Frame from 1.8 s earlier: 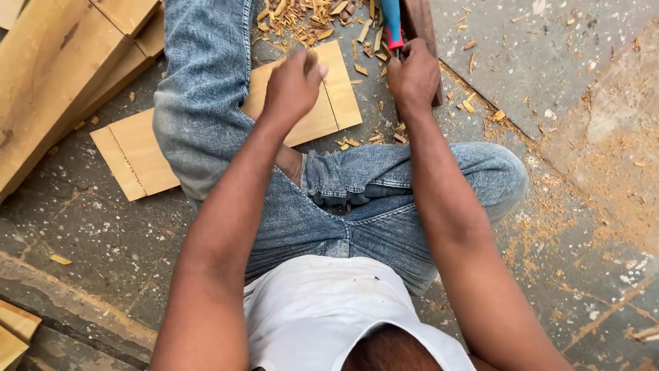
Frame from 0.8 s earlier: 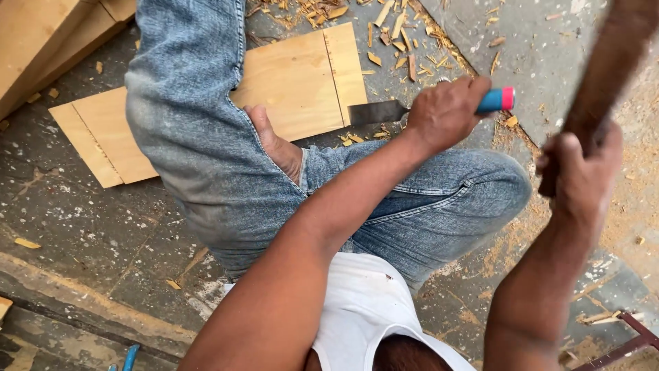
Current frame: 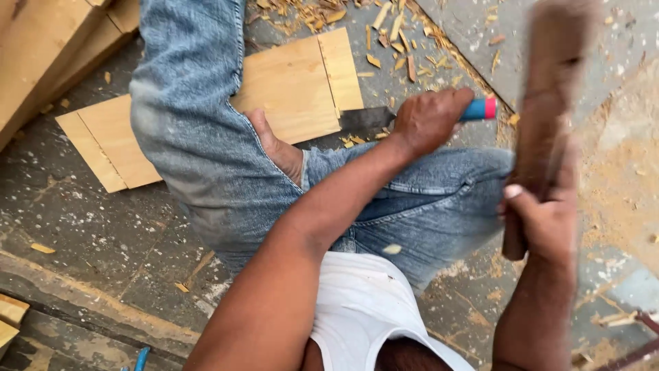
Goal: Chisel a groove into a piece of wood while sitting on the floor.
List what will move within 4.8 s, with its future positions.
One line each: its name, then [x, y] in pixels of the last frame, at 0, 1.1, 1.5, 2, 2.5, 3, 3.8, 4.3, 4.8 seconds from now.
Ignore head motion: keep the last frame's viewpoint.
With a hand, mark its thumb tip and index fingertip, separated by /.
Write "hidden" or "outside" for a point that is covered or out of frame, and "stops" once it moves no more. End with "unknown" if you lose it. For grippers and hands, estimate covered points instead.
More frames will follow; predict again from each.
chisel with blue and red handle: [420, 114] [414, 84] [411, 74] [412, 74] [403, 70] [404, 46] [398, 27] [400, 26] [442, 85]
dark wooden mallet club: [544, 124] [597, 136] [621, 128] [507, 100] [507, 99] [632, 210] [636, 205] [574, 36] [488, 2]
left hand: [461, 117]/[465, 97] [460, 81]/[457, 61] [459, 69]/[456, 58] [448, 65]/[454, 54] [446, 59]/[446, 49] [450, 37]/[448, 22] [454, 13]/outside [447, 14]/outside [479, 132]/[487, 132]
right hand: [512, 191]/[569, 139] [545, 174]/[542, 173] [564, 190]/[629, 145] [522, 158]/[553, 124] [481, 166]/[538, 102] outside/[652, 164] [658, 172]/outside [514, 114]/[603, 57] [483, 54]/[478, 59]

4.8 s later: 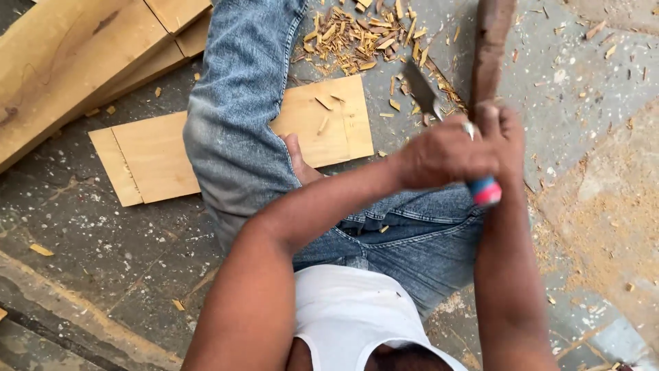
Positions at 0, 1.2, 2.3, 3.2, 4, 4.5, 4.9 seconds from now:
chisel with blue and red handle: [449, 129] hidden [381, 67] [370, 58] [374, 59] [371, 57] [375, 62]
dark wooden mallet club: [489, 67] hidden [488, 93] [580, 139] [445, 100] [419, 67] [503, 120]
right hand: [484, 108]/[480, 113] [500, 79]/[483, 79] [470, 121]/[476, 122] [529, 178]/[583, 139] [445, 150]/[477, 81] [429, 158]/[448, 94] [461, 195]/[537, 143]

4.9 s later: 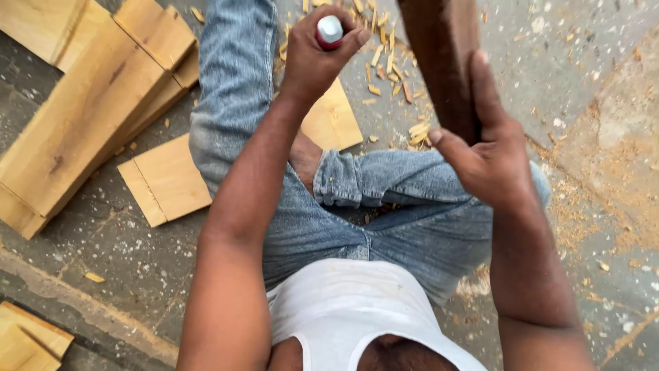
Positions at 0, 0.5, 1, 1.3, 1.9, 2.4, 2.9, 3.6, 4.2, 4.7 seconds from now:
chisel with blue and red handle: [327, 39] [341, 60] [337, 55] [336, 49] [332, 52] [334, 62] [344, 71] [339, 61] [340, 74] [342, 70]
dark wooden mallet club: [443, 46] [458, 64] [447, 69] [451, 67] [410, 39] [368, 54] [438, 72] [441, 78] [435, 58] [402, 64]
left hand: [364, 32]/[351, 33] [378, 63]/[365, 57] [373, 54]/[361, 51] [369, 45]/[359, 44] [359, 53]/[354, 50] [354, 73]/[350, 68] [375, 67]/[370, 56] [368, 57]/[366, 50] [366, 70]/[366, 62] [368, 77]/[369, 68]
right hand: [431, 134]/[478, 56] [443, 142]/[494, 70] [436, 150]/[482, 79] [441, 145]/[493, 72] [405, 108]/[407, 31] [392, 142]/[408, 61] [430, 144]/[481, 68] [433, 150]/[487, 73] [415, 122]/[435, 45] [404, 148]/[435, 63]

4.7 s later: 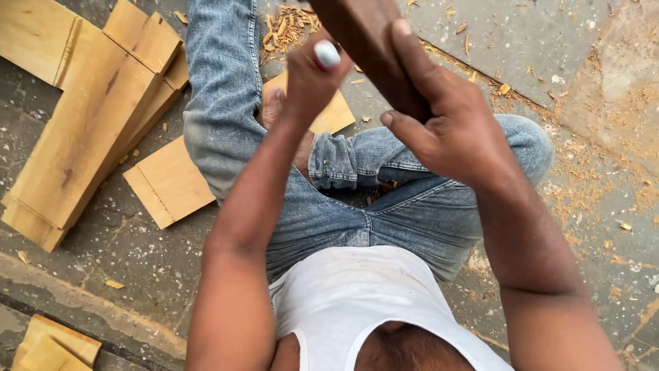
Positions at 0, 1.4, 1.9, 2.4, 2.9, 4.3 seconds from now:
chisel with blue and red handle: [324, 60] [327, 74] [330, 80] [334, 92] [334, 88] [331, 94]
dark wooden mallet club: [369, 39] [427, 63] [324, 53] [337, 46] [402, 69] [325, 60]
left hand: [351, 63]/[350, 53] [355, 66]/[351, 59] [354, 73]/[351, 67] [352, 85]/[349, 80] [363, 79]/[358, 69] [354, 91]/[352, 83]
right hand: [386, 126]/[399, 33] [422, 126]/[467, 26] [379, 125]/[375, 71] [375, 132]/[370, 54] [407, 144]/[436, 60] [384, 147]/[383, 95]

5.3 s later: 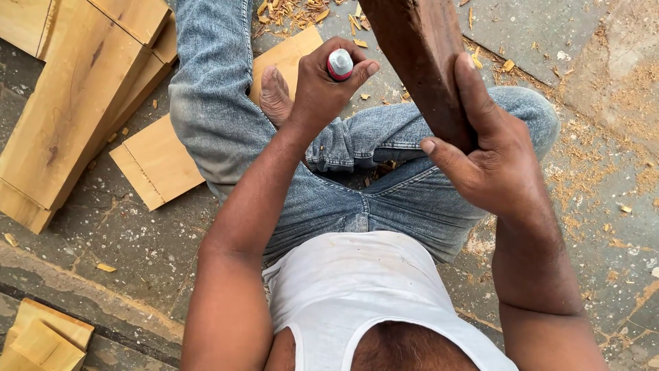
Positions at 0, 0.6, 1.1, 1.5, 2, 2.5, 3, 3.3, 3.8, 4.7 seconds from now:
chisel with blue and red handle: [339, 69] [340, 77] [340, 80] [339, 83] [337, 80] [338, 81] [309, 58] [381, 88] [429, 2] [373, 44]
dark wooden mallet club: [420, 57] hidden [398, 39] [398, 44] [422, 51] [375, 40] [419, 9] outside stops
light wooden board with scored ends: [173, 155] [173, 155] [173, 155] [173, 155] [173, 155] [173, 155] [173, 155] [173, 155] [173, 155] [213, 77]
left hand: [376, 67]/[363, 64] [371, 68]/[363, 65] [366, 77]/[363, 73] [366, 75]/[360, 64] [369, 73]/[363, 64] [359, 81]/[352, 77] [354, 43]/[336, 43] [418, 124]/[411, 104] [403, 86]/[370, 96] [308, 87]/[300, 53]
right hand: [427, 144]/[468, 57] [435, 139]/[495, 44] [404, 137]/[422, 58] [411, 142]/[435, 58] [423, 147]/[456, 58] [397, 141]/[402, 58] [416, 57]/outside [407, 55]/[392, 66] [408, 25]/[415, 5] [356, 60]/[364, 46]

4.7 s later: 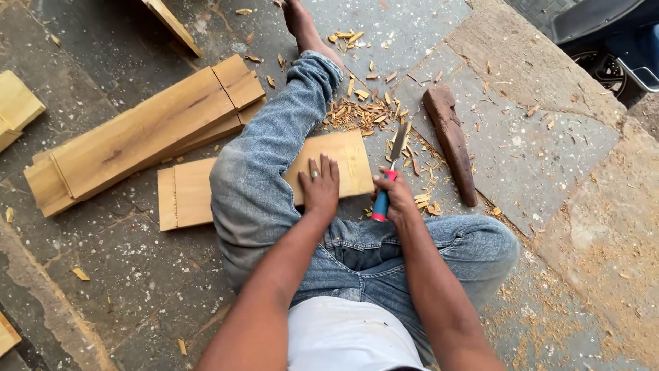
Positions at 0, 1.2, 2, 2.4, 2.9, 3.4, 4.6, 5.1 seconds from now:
chisel with blue and red handle: [390, 171] [385, 243] [374, 241] [368, 211] [376, 237] [368, 224] [364, 194] [367, 190]
light wooden board with scored ends: [288, 176] [291, 157] [301, 158] [302, 164] [302, 159] [298, 160] [304, 161] [308, 160]
left hand: [329, 185]/[331, 159] [319, 205]/[325, 165] [318, 202]/[326, 164] [320, 201]/[325, 169] [319, 203]/[326, 167] [322, 200]/[328, 167] [322, 197]/[328, 164] [327, 195]/[332, 163]
right hand: [374, 178]/[383, 169] [399, 275]/[399, 253] [380, 271]/[383, 250] [372, 242]/[375, 223] [378, 259]/[381, 239] [376, 256]/[379, 236] [371, 222]/[374, 205] [371, 215]/[375, 198]

